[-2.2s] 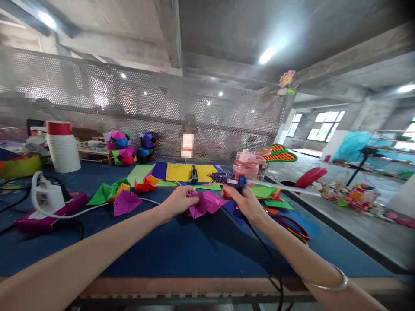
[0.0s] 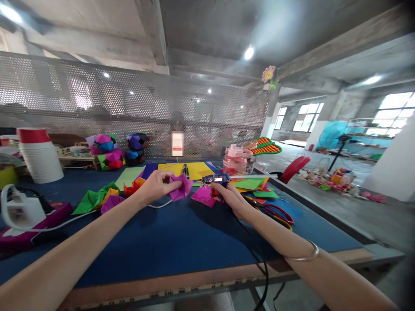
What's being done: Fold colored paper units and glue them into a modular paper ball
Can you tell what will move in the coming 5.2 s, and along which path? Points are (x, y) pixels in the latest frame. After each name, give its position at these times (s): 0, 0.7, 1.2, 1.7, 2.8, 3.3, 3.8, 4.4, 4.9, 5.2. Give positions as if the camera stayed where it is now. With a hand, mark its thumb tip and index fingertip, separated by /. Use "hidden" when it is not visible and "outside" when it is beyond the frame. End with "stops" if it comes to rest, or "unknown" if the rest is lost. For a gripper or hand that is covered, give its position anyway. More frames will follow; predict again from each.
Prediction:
blue hot glue gun: (217, 180) (208, 189) (202, 199) (201, 199) (201, 196) (216, 184) (213, 187) stops
purple folded paper unit: (182, 187) (180, 194) (179, 197) (179, 198) (175, 193) (176, 195) (174, 195) (172, 197) (174, 202) (175, 202)
left hand: (185, 184)/(179, 189) (183, 191)/(181, 193) (181, 192)/(179, 196) (181, 193)/(180, 196) (179, 188)/(173, 193) (179, 189)/(175, 194) (178, 190)/(173, 195) (178, 194)/(180, 193) (179, 198)/(181, 199) (178, 197)/(181, 198)
right hand: (211, 182)/(211, 192) (206, 198)/(204, 198) (203, 204)/(205, 204) (203, 204)/(202, 199) (204, 202)/(203, 197) (212, 188)/(216, 194) unknown

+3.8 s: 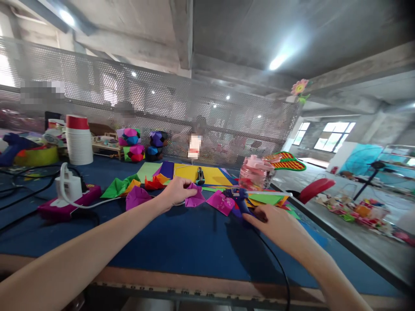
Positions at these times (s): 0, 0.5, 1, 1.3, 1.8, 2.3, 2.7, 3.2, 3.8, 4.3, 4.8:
left hand: (198, 192)/(193, 196) (198, 195)/(199, 195) (198, 199)/(200, 201) (197, 198)/(199, 200) (195, 201)/(193, 202) (195, 194)/(198, 196) (195, 198)/(198, 200) (193, 188)/(195, 187) (198, 194)/(201, 189) (196, 196)/(201, 195) (201, 196)/(203, 194)

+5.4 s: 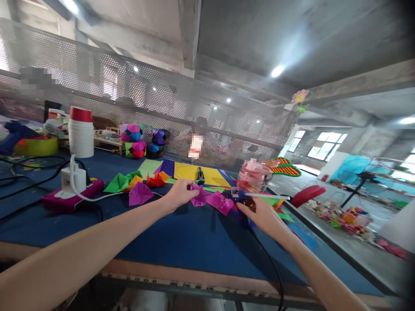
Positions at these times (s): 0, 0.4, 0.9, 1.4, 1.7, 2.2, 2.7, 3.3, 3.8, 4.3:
blue hot glue gun: (240, 197) (239, 185) (227, 193) (224, 200) (224, 200) (224, 200) (225, 200) (236, 192) (238, 196) (242, 196)
right hand: (238, 203)/(242, 204) (231, 190)/(231, 194) (223, 201)/(221, 200) (221, 207)/(220, 202) (220, 207)/(219, 203) (220, 207)/(221, 208) (221, 207)/(220, 205) (231, 196)/(229, 195) (230, 201)/(231, 203) (239, 210)/(239, 220)

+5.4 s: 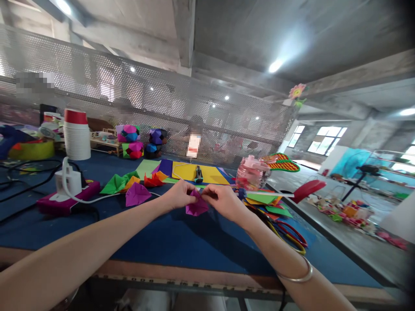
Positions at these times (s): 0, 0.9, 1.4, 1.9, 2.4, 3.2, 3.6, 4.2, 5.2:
purple folded paper unit: (196, 204) (195, 199) (194, 192) (200, 192) (205, 193) (205, 183) (202, 184) hidden hidden
left hand: (197, 201)/(199, 202) (196, 195)/(198, 197) (193, 185)/(194, 187) (197, 186)/(199, 185) (200, 188)/(204, 188) (199, 173)/(197, 175) (199, 169)/(199, 182) (196, 180)/(190, 182) (207, 194)/(202, 194)
right hand: (203, 197)/(202, 199) (207, 187)/(203, 192) (199, 192)/(200, 203) (195, 200)/(197, 207) (201, 202)/(205, 204) (207, 187)/(211, 196) (206, 189)/(209, 197) (209, 188)/(204, 188) (201, 192)/(201, 190)

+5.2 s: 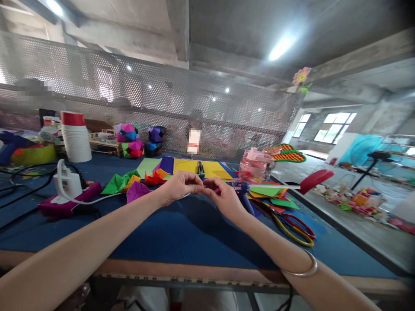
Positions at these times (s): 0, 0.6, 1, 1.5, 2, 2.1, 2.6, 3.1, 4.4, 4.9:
left hand: (207, 190)/(203, 190) (209, 190)/(203, 191) (205, 184)/(205, 182) (206, 188)/(202, 187) (214, 208)/(203, 214) (219, 219)/(204, 229) (211, 195)/(209, 198) (202, 178)/(200, 180) (204, 189)/(207, 184) (204, 191)/(208, 185)
right hand: (201, 188)/(202, 186) (207, 183)/(206, 185) (206, 182)/(205, 187) (202, 186)/(201, 191) (211, 177)/(206, 185) (217, 173)/(205, 182) (223, 169)/(203, 177) (216, 176)/(198, 180) (209, 185)/(204, 181) (213, 182)/(211, 186)

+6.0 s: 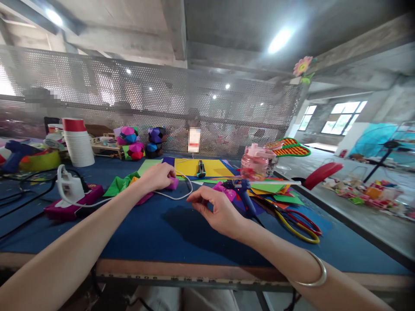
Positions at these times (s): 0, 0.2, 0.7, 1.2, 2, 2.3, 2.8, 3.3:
purple folded paper unit: (172, 183) (191, 183) (197, 189) (200, 191) stops
left hand: (175, 183)/(176, 179) (188, 181)/(190, 176) (195, 179)/(196, 176) (198, 178)/(199, 182) (200, 180)/(201, 182) (197, 177)/(197, 183) (202, 184)/(201, 180) (200, 191)/(201, 193)
right hand: (196, 204)/(189, 203) (205, 193)/(201, 194) (203, 183)/(201, 188) (204, 182)/(204, 186) (206, 179)/(206, 185) (204, 182)/(205, 187) (204, 182)/(203, 190) (202, 185)/(202, 195)

